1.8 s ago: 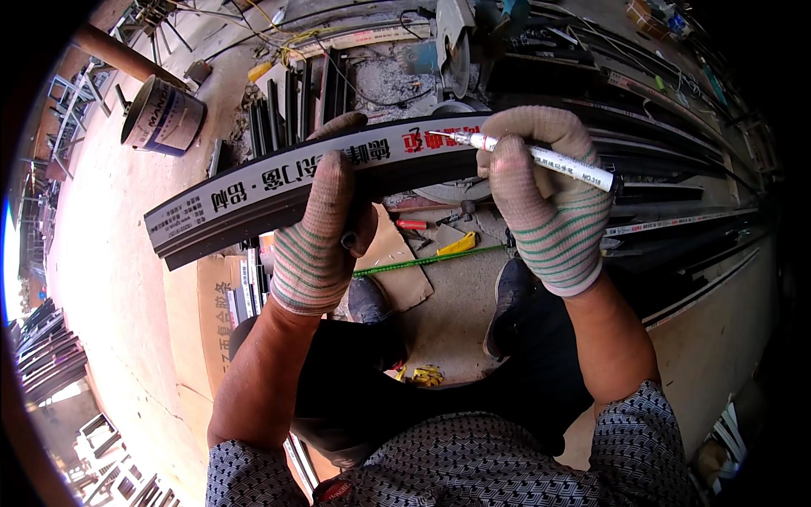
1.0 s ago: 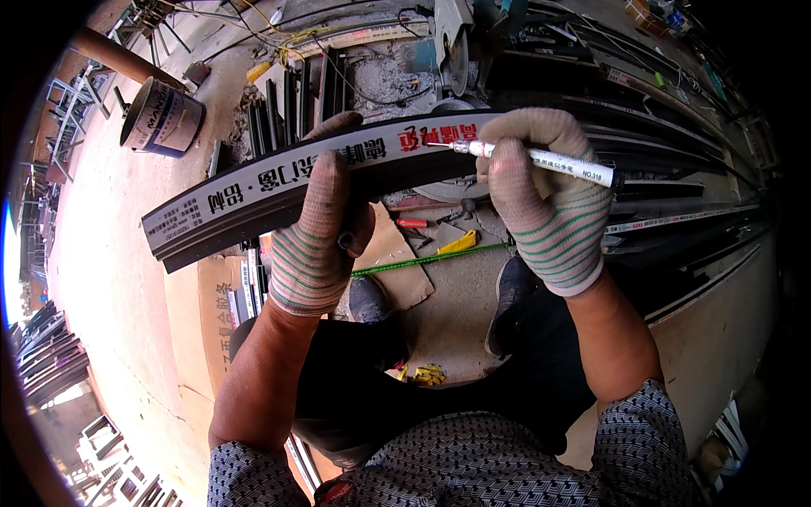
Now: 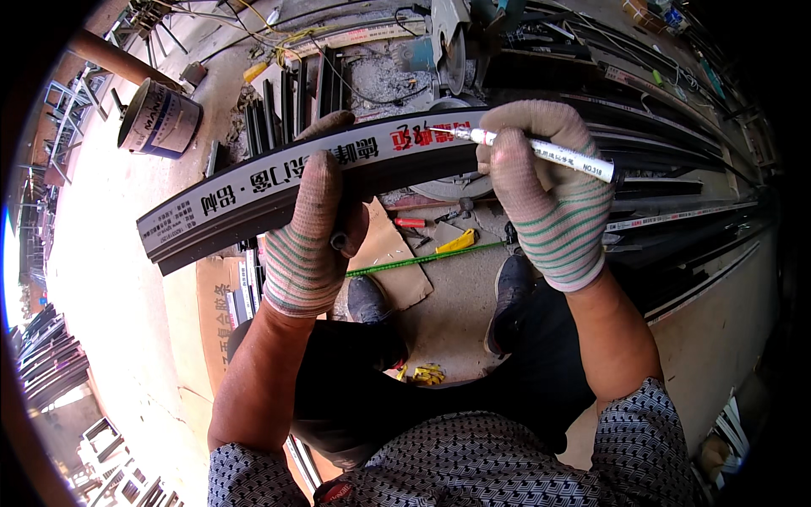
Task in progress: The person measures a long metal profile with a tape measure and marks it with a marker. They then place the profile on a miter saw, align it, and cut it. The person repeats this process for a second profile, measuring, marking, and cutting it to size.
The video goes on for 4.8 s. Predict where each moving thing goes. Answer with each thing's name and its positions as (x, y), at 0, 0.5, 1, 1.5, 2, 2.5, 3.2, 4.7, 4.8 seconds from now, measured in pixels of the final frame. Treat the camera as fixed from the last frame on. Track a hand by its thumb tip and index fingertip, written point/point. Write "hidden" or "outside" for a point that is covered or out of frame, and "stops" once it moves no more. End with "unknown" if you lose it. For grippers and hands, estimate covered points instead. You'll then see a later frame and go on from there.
black metal profile with printed white film: (335, 170) (334, 168) (337, 162) (335, 163) (346, 173) (344, 152) (341, 143) (347, 138) (346, 138)
white marker pen: (532, 148) (533, 143) (540, 151) (485, 166) (520, 170) (525, 148) (493, 180) (506, 175) (505, 175)
small black marker cap: (340, 241) (338, 241) (328, 234) (318, 222) (327, 241) (336, 214) stops
left hand: (327, 153)/(345, 125) (322, 152)/(346, 124) (315, 150)/(343, 128) (294, 144)/(347, 140) (325, 154)/(347, 206) (319, 138)/(353, 172) (306, 137)/(346, 175) (349, 198)/(324, 137) (348, 191)/(328, 141)
right hand: (497, 145)/(492, 130) (499, 140)/(496, 124) (499, 140)/(495, 102) (459, 178)/(448, 128) (478, 182)/(473, 145) (577, 165)/(496, 104) (464, 170)/(463, 147) (481, 163)/(479, 141) (480, 163)/(479, 141)

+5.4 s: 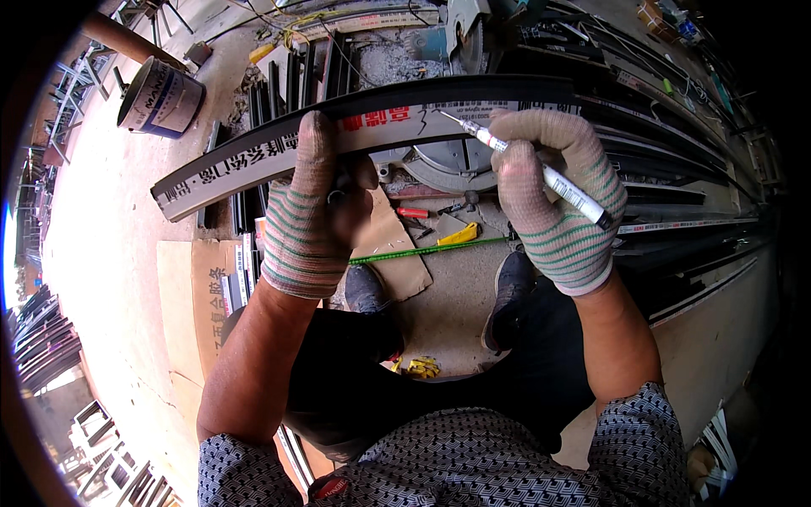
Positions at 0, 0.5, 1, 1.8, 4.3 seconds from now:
white marker pen: (530, 166) (532, 173) (529, 164) (534, 168) (366, 199)
left hand: (318, 122)/(359, 145) (308, 116)/(357, 150) (321, 119)/(358, 147) (341, 156)/(333, 133) unknown
right hand: (506, 154)/(505, 132) (503, 157)/(502, 139) (506, 154)/(503, 131) (508, 152)/(503, 133) (354, 201)/(353, 197)

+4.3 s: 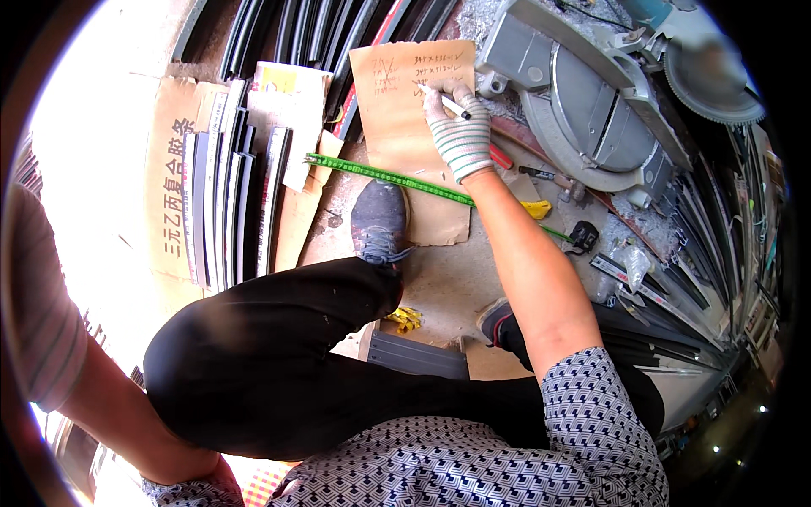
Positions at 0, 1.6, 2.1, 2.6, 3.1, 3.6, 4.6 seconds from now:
black metal profile with printed white film: hidden hidden hidden hidden (190, 186) (212, 219) hidden
white marker pen: (445, 101) (450, 100) (488, 130) (687, 197) (709, 361) (693, 328) outside
right hand: (427, 95)/(428, 90) (437, 92)/(435, 85) (482, 118)/(482, 107) (685, 173)/(672, 132) (707, 346)/(715, 313) (687, 310)/(692, 277) outside/(632, 483)

